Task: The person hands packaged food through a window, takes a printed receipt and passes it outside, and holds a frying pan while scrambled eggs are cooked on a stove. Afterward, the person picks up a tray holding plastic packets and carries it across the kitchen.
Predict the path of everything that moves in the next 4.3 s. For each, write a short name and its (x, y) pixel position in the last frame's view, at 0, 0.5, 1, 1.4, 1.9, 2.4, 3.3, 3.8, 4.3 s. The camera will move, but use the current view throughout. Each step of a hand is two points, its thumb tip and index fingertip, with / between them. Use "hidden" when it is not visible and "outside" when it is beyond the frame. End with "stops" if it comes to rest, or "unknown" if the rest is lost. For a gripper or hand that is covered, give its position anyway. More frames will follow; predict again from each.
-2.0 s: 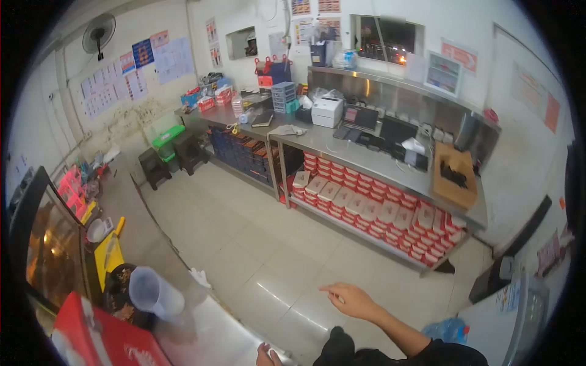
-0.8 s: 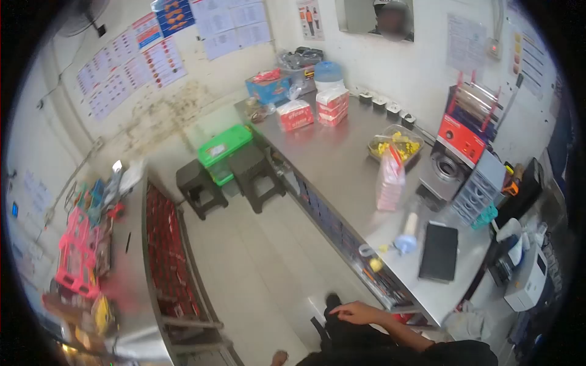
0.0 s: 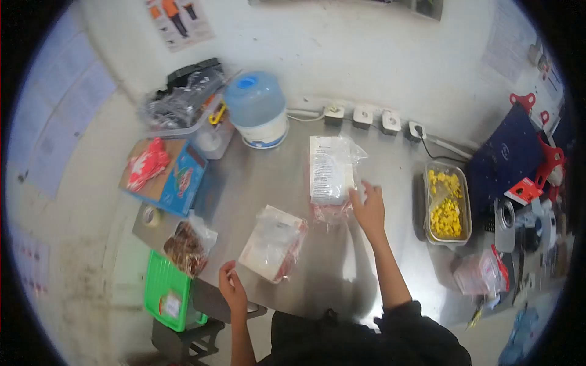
taller bagged stack of red-and-white food boxes: (331, 177) (323, 173) (343, 129) outside hidden hidden hidden hidden hidden
shorter bagged stack of red-and-white food boxes: (274, 243) (274, 243) (274, 243) (274, 243) (274, 243) (274, 243) (277, 231) (275, 239) (287, 243)
left hand: (235, 274)/(235, 266) (229, 213)/(234, 211) (310, 186)/(301, 147) (366, 12)/outside unknown
right hand: (353, 197)/(362, 189) (322, 178)/(317, 164) (354, 64)/(349, 74) unknown

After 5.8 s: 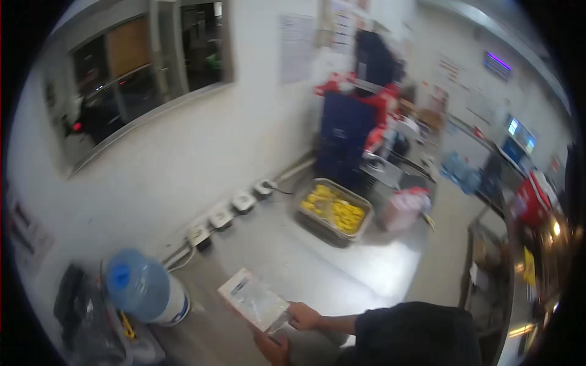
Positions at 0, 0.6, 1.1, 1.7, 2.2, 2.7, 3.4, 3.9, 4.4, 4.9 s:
printed receipt with QR code: hidden hidden hidden (401, 134) (401, 134) (400, 131) (408, 107) (419, 107) (420, 109) (422, 112)

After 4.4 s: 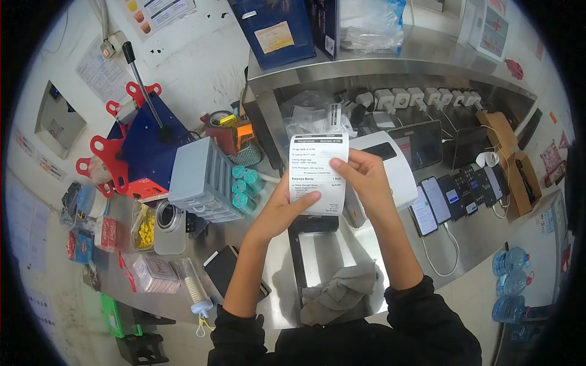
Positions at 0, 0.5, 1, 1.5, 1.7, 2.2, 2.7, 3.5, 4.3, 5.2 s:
printed receipt with QR code: (318, 174) (318, 191) (321, 198) (328, 191) (326, 193) (330, 193) (351, 239) (395, 265) (398, 305) (426, 253)
left hand: (319, 194)/(310, 161) (311, 212)/(307, 183) (313, 221)/(307, 190) (325, 229)/(325, 217) (324, 231)/(324, 222) (326, 235)/(326, 226) (319, 226)/(306, 198) (353, 303)/(355, 296) (355, 302)/(356, 297) (337, 120)/(345, 111)
right hand: (335, 163)/(327, 154) (337, 191)/(328, 173) (337, 199)/(328, 181) (337, 173)/(330, 166) (337, 171)/(328, 166) (341, 170)/(332, 164) (372, 300)/(368, 300) (431, 222)/(425, 216) (359, 309)/(361, 297) (435, 249)/(432, 240)

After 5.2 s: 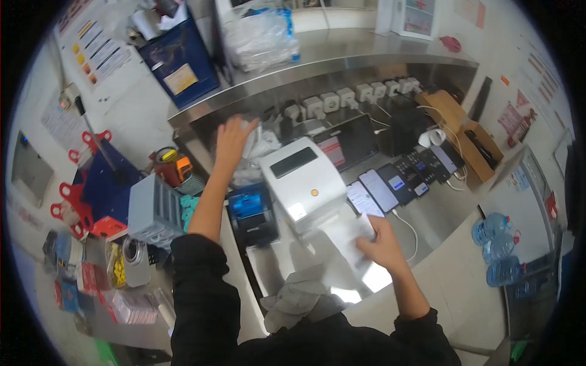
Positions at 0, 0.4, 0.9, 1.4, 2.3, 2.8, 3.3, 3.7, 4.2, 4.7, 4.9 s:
printed receipt with QR code: (348, 242) (341, 213) (242, 310) outside (72, 338) (39, 212) (53, 179) (47, 187) (27, 229) hidden hidden
left hand: (246, 138)/(251, 128) (331, 244)/(331, 216) (245, 309)/(218, 292) outside outside (93, 311)/(95, 311) (92, 290)/(93, 290) (91, 295)/(91, 295) (62, 293)/(59, 287) unknown
right hand: (354, 237)/(350, 228) (350, 207)/(346, 198) (254, 291)/(253, 286) outside (83, 331)/(81, 328) (41, 206)/(40, 202) (50, 174)/(52, 169) (47, 184)/(49, 178) (44, 258)/(40, 251) unknown

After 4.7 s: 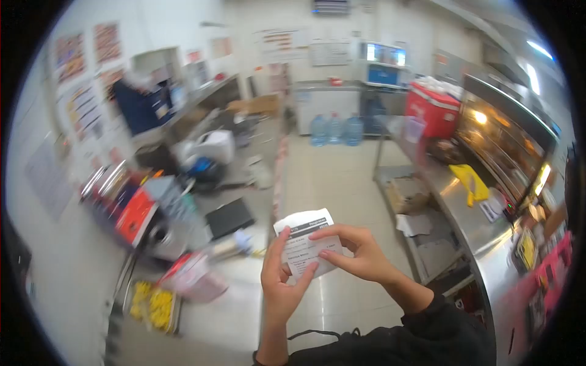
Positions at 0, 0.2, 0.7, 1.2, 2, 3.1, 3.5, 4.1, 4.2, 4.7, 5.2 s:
printed order slip: (309, 242) (409, 175) (453, 125) (500, 99) (500, 98) (502, 99) (502, 99) hidden hidden hidden hidden
brown paper food container: hidden hidden hidden hidden hidden hidden (563, 180) (565, 199) (565, 202) (566, 207) (563, 208)
left hand: (310, 262)/(284, 228) (412, 190)/(398, 157) (440, 132)/(439, 119) (430, 125)/(428, 123) (438, 134)/(438, 133) (478, 164)/(479, 164) (507, 227)/(508, 225) (507, 248)/(509, 246) (507, 248)/(509, 246) (509, 246)/(511, 244) (512, 243)/(514, 241)
right hand: (324, 255)/(314, 234) (422, 180)/(416, 167) (454, 126)/(456, 119) (499, 98)/(502, 93) (500, 98)/(502, 95) (534, 124)/(536, 118) (564, 201)/(564, 202) (566, 200)/(567, 201) (565, 200)/(566, 202) (564, 201)/(564, 203) (562, 202)/(561, 204)

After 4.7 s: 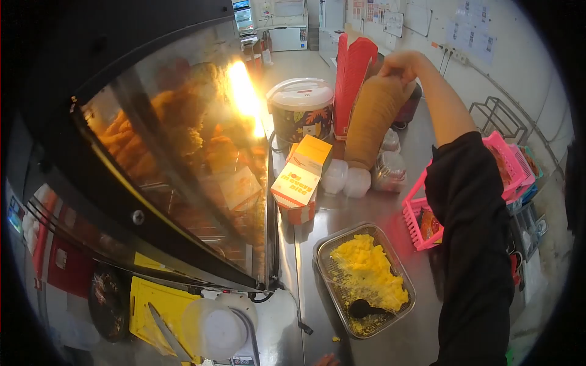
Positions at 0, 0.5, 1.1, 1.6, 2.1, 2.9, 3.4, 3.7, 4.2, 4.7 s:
brown paper food container: (396, 82) (396, 98) (398, 80) (412, 94) (405, 87) (370, 59) (527, 158) hidden hidden hidden
stack of brown paper containers: (372, 124) (368, 136) (376, 133) (384, 138) (379, 133) (361, 121) (361, 116) (361, 116) hidden hidden
right hand: (381, 75)/(380, 79) (380, 90)/(377, 94) (386, 89)/(384, 100) (395, 106)/(394, 109) (398, 97)/(380, 96) (385, 67)/(383, 67) (519, 195)/(524, 151) unknown

